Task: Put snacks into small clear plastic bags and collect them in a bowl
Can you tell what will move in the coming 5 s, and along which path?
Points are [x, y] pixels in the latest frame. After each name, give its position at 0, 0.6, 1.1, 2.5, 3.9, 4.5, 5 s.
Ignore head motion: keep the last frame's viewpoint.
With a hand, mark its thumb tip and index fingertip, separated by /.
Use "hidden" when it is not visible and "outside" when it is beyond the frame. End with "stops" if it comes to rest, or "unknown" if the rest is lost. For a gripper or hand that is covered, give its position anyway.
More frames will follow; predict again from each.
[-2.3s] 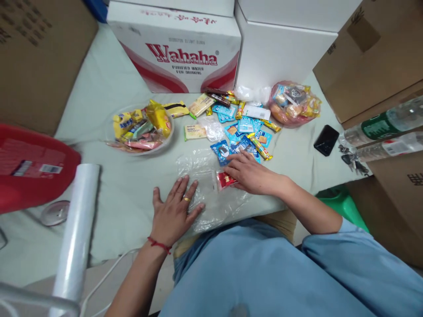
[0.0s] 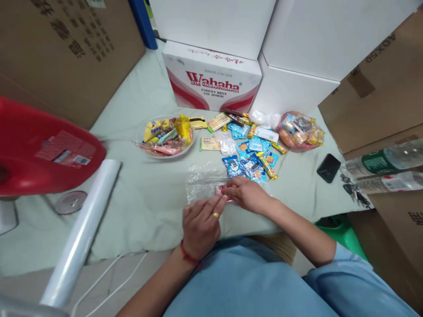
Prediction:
red snack packet: [225, 192] [233, 191] [228, 195] [222, 185] [307, 123] [295, 128] [301, 133]
clear plastic wrap: [215, 185] [221, 189] [218, 196] [220, 185] [305, 123] [295, 127] [301, 132]
left hand: [211, 212]/[226, 197] [222, 202]/[232, 192] unknown
right hand: [227, 196]/[223, 195] [230, 175]/[227, 178] [232, 204]/[224, 204] [223, 183]/[224, 186] [317, 117]/[311, 119] [291, 134]/[288, 133] [228, 145]/[227, 146]

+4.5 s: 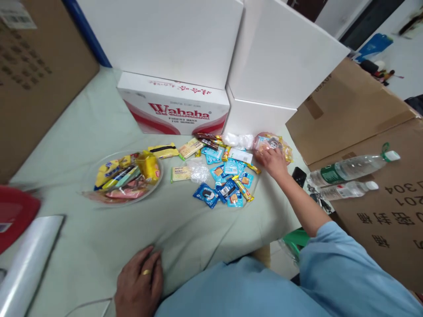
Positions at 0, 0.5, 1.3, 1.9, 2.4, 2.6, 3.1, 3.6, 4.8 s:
clear plastic wrap: [200, 173] [198, 174] [231, 174] [243, 199] [231, 204] [218, 208] [218, 202] [222, 201] [216, 211]
left hand: [158, 261]/[161, 253] [151, 265]/[155, 256] [184, 245]/[187, 242] [234, 203]/[230, 204] [224, 214]/[218, 215] [202, 212]/[197, 213] [224, 212]/[219, 211] [228, 213]/[223, 216] [204, 212]/[194, 199]
right hand: [262, 155]/[261, 154] [202, 172]/[202, 172] [228, 173]/[230, 176] [250, 203]/[251, 207] [236, 206]/[236, 200] [235, 205]/[234, 204] [231, 208]/[229, 209] [227, 209]/[227, 211] [223, 202]/[228, 206]

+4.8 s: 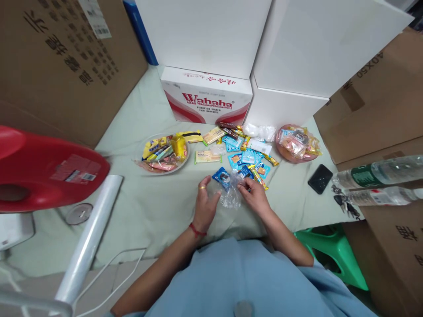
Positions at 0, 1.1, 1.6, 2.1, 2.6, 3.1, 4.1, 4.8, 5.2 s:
clear plastic wrap: [231, 193] [222, 190] [229, 191] [223, 189] [217, 195] [210, 199] [214, 195] [202, 210] [220, 207]
left hand: [220, 191]/[212, 180] [205, 178]/[211, 180] [197, 178]/[200, 185] [197, 189]/[198, 194] [222, 202]/[217, 202] [205, 196]/[204, 203] [192, 193]/[195, 199] [175, 225]/[169, 217] [210, 190]/[205, 192]
right hand: [237, 186]/[242, 191] [246, 180]/[242, 183] [267, 174]/[266, 179] [252, 191]/[247, 189] [235, 212]/[228, 211] [223, 200]/[225, 199] [243, 202]/[243, 198] [224, 184]/[224, 185] [229, 190]/[229, 192]

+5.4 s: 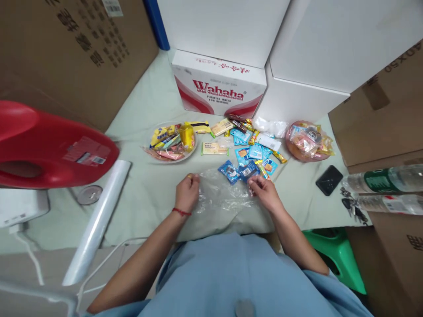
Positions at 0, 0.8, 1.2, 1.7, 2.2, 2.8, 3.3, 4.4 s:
beige and green snack bar: [215, 148] [215, 148] [215, 148] [215, 148] [215, 148] [219, 127] [219, 127] [301, 173]
beige and green snack bar: [221, 127] [221, 127] [221, 127] [221, 127] [221, 127] [221, 131] [220, 132] [297, 175]
crumpled clear plastic wad: [225, 142] [225, 142] [225, 142] [225, 141] [238, 135] [243, 151] stops
left hand: [199, 175]/[198, 185] [207, 193]/[210, 178] [210, 208]/[213, 188] [209, 209]/[212, 190] [208, 209]/[212, 190] [208, 208]/[212, 191] [207, 207]/[212, 190] [207, 209]/[209, 190]
right hand: [247, 181]/[248, 184] [246, 196]/[246, 180] [262, 197]/[264, 193] [225, 145]/[221, 140] [232, 142]/[229, 135] [227, 129]/[223, 124] [225, 134]/[222, 122] [299, 179]/[298, 168]

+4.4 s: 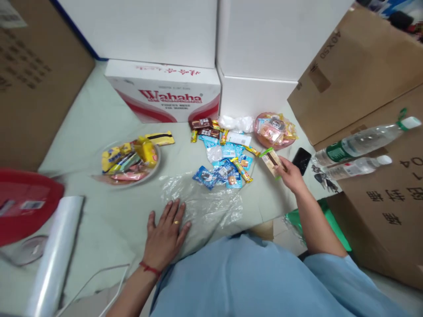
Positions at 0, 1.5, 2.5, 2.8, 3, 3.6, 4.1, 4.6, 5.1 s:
clear plastic wrap: [202, 204] [193, 213] [195, 201] [190, 200] [184, 199] [188, 204] [198, 204] [205, 196] [206, 197]
beige and green snack bar: [273, 162] [197, 209] [203, 206] [203, 206] [203, 204] [199, 202] [200, 206] [200, 198] [203, 198]
beige and green snack bar: [270, 165] [195, 202] [201, 199] [201, 199] [201, 198] [198, 196] [199, 199] [198, 193] [201, 193]
left hand: [188, 222]/[186, 201] [174, 226]/[173, 205] [159, 211]/[161, 213] [136, 226]/[135, 216] [178, 224]/[188, 210] [189, 216]/[199, 209] [172, 203]/[165, 198] [204, 210]/[204, 197] [206, 219]/[208, 197]
right hand: [273, 167]/[271, 157] [209, 209]/[196, 194] [227, 183]/[225, 185] [223, 174]/[223, 172] [200, 179]/[196, 170] [203, 207]/[193, 209] [203, 218]/[191, 217] [211, 213]/[203, 217] [221, 186]/[223, 184]

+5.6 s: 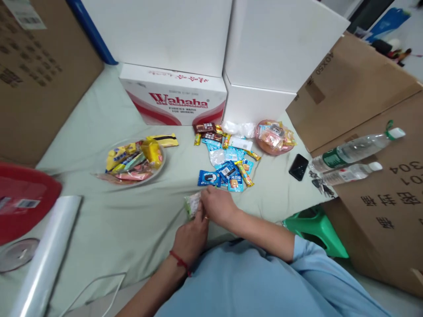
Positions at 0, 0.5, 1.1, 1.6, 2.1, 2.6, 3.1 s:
clear plastic wrap: [194, 204] [201, 204] [202, 202] [204, 203] [209, 199] [205, 201] [206, 195]
beige and green snack bar: [194, 205] [200, 206] [203, 203] [205, 203] [210, 200] [207, 202] [207, 196]
beige and green snack bar: [192, 202] [199, 201] [202, 198] [205, 199] [210, 196] [207, 199] [207, 192]
left hand: [200, 225]/[207, 215] [181, 221]/[176, 208] [189, 217]/[193, 201] [194, 217]/[206, 207] [195, 218]/[206, 210] [193, 219]/[207, 204] [192, 217]/[202, 208]
right hand: [206, 200]/[204, 200] [196, 225]/[190, 198] [206, 201]/[206, 206] [211, 206]/[207, 202] [207, 210]/[199, 208] [206, 209]/[198, 203] [204, 211]/[197, 207]

